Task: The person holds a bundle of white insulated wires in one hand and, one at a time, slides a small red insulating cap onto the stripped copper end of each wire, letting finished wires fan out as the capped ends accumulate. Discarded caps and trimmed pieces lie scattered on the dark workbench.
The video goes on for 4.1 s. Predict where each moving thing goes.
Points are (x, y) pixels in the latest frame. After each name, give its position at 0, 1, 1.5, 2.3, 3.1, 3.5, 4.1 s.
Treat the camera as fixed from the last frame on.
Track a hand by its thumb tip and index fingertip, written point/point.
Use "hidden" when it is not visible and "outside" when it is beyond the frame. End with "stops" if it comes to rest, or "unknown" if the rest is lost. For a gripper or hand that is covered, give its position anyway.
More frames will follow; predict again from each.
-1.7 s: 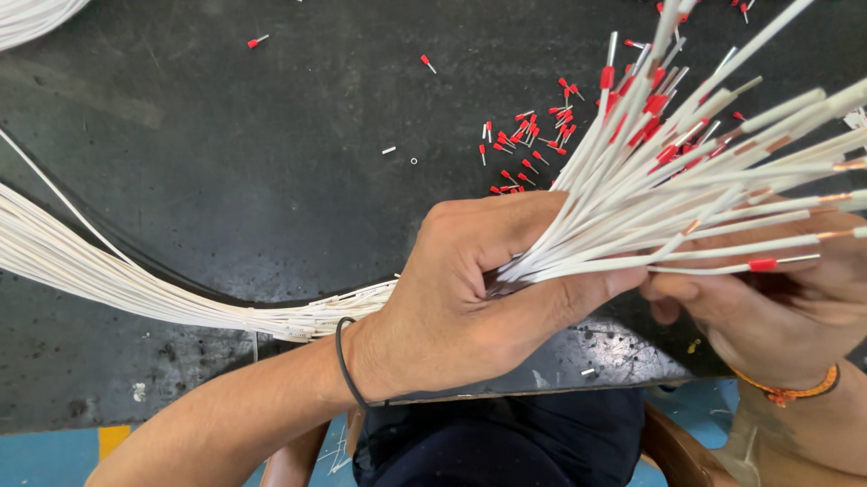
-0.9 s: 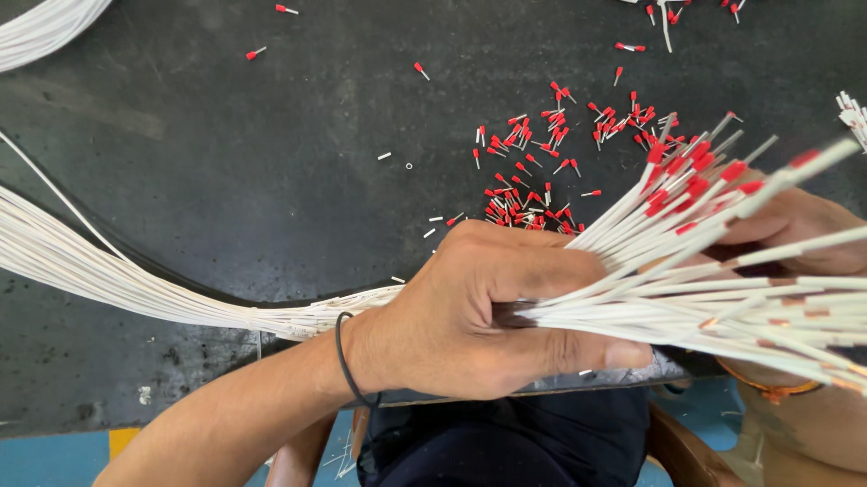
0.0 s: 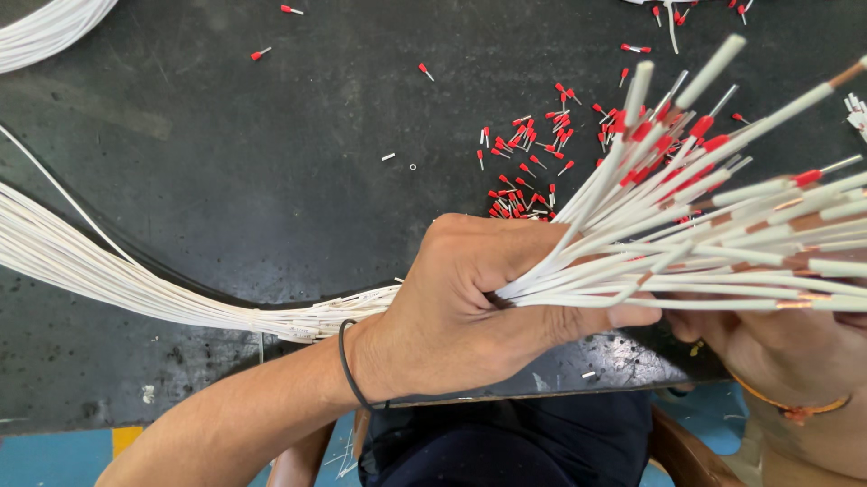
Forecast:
bundle of white wires: (526, 287) (517, 270) (505, 265) (487, 214) (486, 252) stops
left hand: (616, 319)/(637, 279) (610, 284)/(626, 244) (612, 289)/(620, 253) (596, 209)/(600, 198) (598, 248)/(612, 218) (596, 256)/(607, 233) (600, 260)/(611, 226)
right hand: (744, 267)/(706, 261) (680, 259)/(677, 245) (772, 251)/(736, 251) (684, 197)/(685, 175) (617, 202)/(597, 161) (629, 183)/(613, 156) (619, 221)/(598, 180)

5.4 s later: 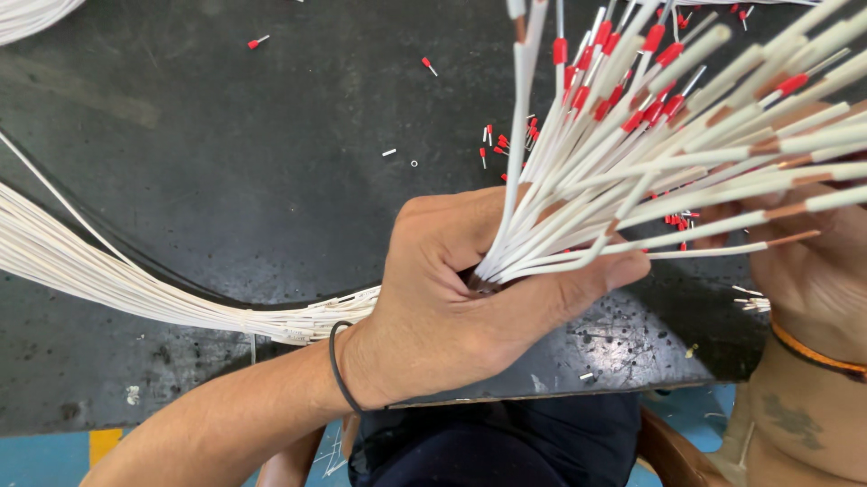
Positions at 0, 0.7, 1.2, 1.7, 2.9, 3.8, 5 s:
bundle of white wires: (499, 268) (495, 271) (503, 282) (504, 284) (511, 281) (525, 278) (541, 298)
red ferrule cap: hidden hidden (791, 233) hidden hidden (771, 276) (824, 163)
left hand: (621, 280)/(616, 233) (604, 288)/(615, 235) (615, 300)/(616, 259) (609, 300)/(619, 264) (617, 297)/(627, 257) (614, 296)/(640, 252) (631, 333)/(656, 301)
right hand: (799, 145)/(762, 122) (804, 214)/(773, 191) (782, 224)/(761, 200) (762, 256)/(750, 229) (769, 250)/(756, 230) (701, 310)/(726, 273) (696, 300)/(708, 275)

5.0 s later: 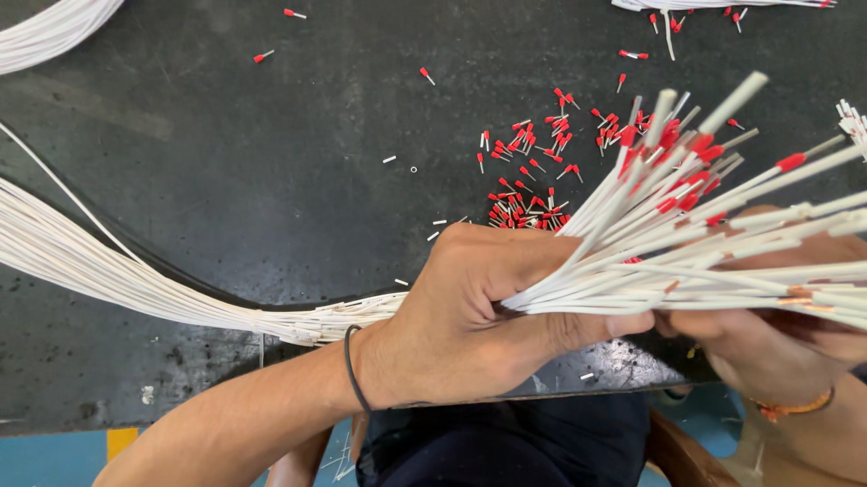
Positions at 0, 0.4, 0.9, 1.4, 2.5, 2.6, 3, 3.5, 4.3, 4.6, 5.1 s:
bundle of white wires: (531, 296) (535, 295) (524, 289) (499, 250) (506, 272) (502, 272) (494, 263) (490, 266) (494, 285) stops
red ferrule cap: (791, 162) (776, 149) (758, 133) hidden hidden hidden hidden hidden hidden hidden hidden
red ferrule cap: hidden hidden hidden hidden hidden hidden hidden (769, 192) (764, 274) (770, 282) (754, 287)
left hand: (617, 328)/(640, 297) (624, 325)/(644, 290) (624, 303)/(634, 261) (599, 242)/(608, 206) (630, 282)/(628, 224) (626, 280)/(629, 222) (603, 263)/(609, 236) (590, 272)/(597, 240) (587, 302)/(593, 272) (587, 302)/(593, 272) (582, 293)/(589, 267)
right hand: (688, 298)/(698, 273) (716, 293)/(717, 255) (795, 274)/(769, 261) (659, 262)/(638, 219) (706, 167)/(646, 144) (735, 168)/(681, 134) (765, 155)/(761, 147) (805, 205)/(773, 198) (834, 271)/(754, 266) (844, 276)/(762, 274) (810, 294)/(762, 273)

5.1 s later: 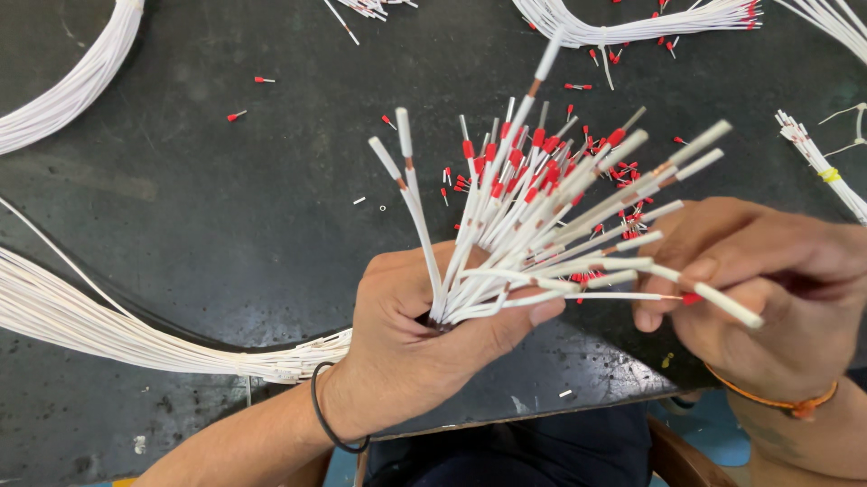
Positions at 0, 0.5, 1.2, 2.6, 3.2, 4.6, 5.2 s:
bundle of white wires: (450, 311) (455, 310) (468, 300) (475, 305) (480, 320) (456, 299) (458, 313)
red ferrule cap: (690, 298) (656, 292) (670, 274) hidden hidden hidden hidden
left hand: (535, 315)/(539, 290) (544, 315)/(548, 284) (551, 306)/(564, 271) (561, 318)/(567, 283) (556, 320)/(561, 294) (544, 297)/(559, 259) (544, 317)/(551, 283)
right hand: (736, 301)/(696, 283) (675, 295)/(681, 274) (634, 305)/(646, 274) (677, 286)/(671, 273) (732, 269)/(714, 258) (722, 174)/(725, 139) (769, 234)/(735, 235)

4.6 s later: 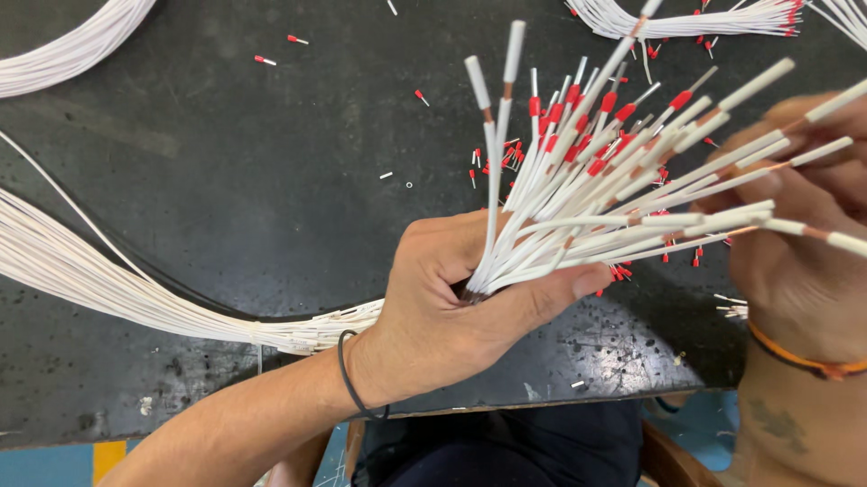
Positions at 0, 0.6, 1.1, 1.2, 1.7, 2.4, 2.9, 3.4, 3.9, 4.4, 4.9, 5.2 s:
bundle of white wires: (488, 281) (487, 295) (488, 298) (488, 300) (489, 300) (495, 299) (508, 304) (512, 297) (529, 307) (524, 313) (514, 298) (499, 282)
red ferrule cap: hidden (749, 238) (766, 271) (767, 275) (779, 302) hidden hidden (747, 294) (773, 208) (750, 197) (732, 172) (705, 128)
left hand: (581, 285)/(598, 248) (577, 306)/(587, 271) (570, 316)/(583, 282) (571, 318)/(584, 289) (575, 319)/(584, 293) (582, 323)/(592, 295) (585, 325)/(604, 294) (590, 313)/(610, 278) (601, 341)/(615, 306) (592, 347)/(612, 313) (600, 323)/(616, 275) (595, 297)/(609, 271)
right hand: (759, 177)/(766, 142) (800, 241)/(763, 240) (794, 263)/(749, 273) (790, 268)/(746, 275) (757, 289)/(730, 281) (713, 326)/(710, 301) (694, 322)/(699, 292) (637, 299)/(655, 270) (670, 289)/(666, 273) (688, 312)/(674, 288) (751, 296)/(719, 276) (766, 300)/(716, 278)

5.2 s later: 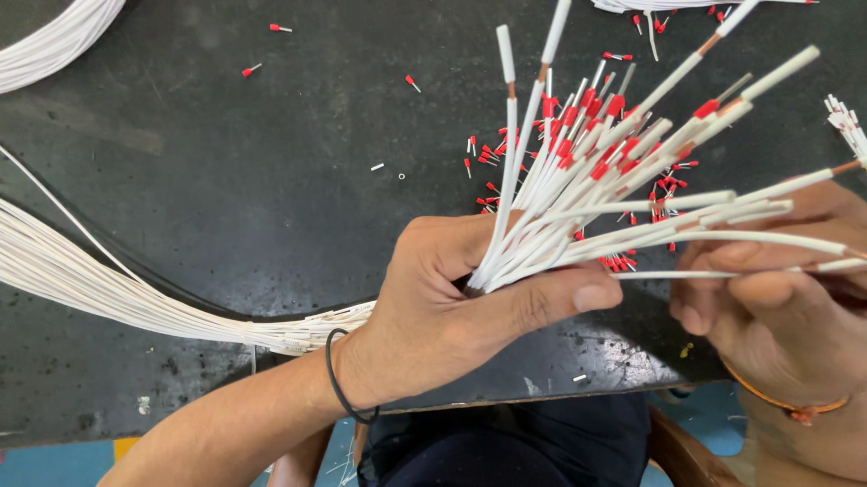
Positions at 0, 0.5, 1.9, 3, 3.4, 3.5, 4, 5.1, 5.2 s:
bundle of white wires: (489, 277) (497, 293) (490, 259) (471, 279) (464, 285) stops
red ferrule cap: (707, 108) (716, 141) hidden hidden hidden hidden hidden hidden hidden
red ferrule cap: hidden hidden hidden (796, 187) (836, 242) (829, 261) (837, 284) (838, 318) (838, 325)
left hand: (589, 292)/(605, 264) (588, 311)/(595, 277) (591, 266)/(599, 221) (576, 287)/(584, 243) (562, 297)/(561, 267) (568, 294)/(559, 272) (564, 298)/(561, 269) stops
right hand: (773, 291)/(721, 268) (737, 267)/(763, 252) (613, 208)/(610, 165) (828, 198)/(807, 196) (859, 240)/(827, 236) (861, 258)/(823, 248) outside/(826, 273) (857, 290)/(808, 327) (848, 300)/(802, 323)

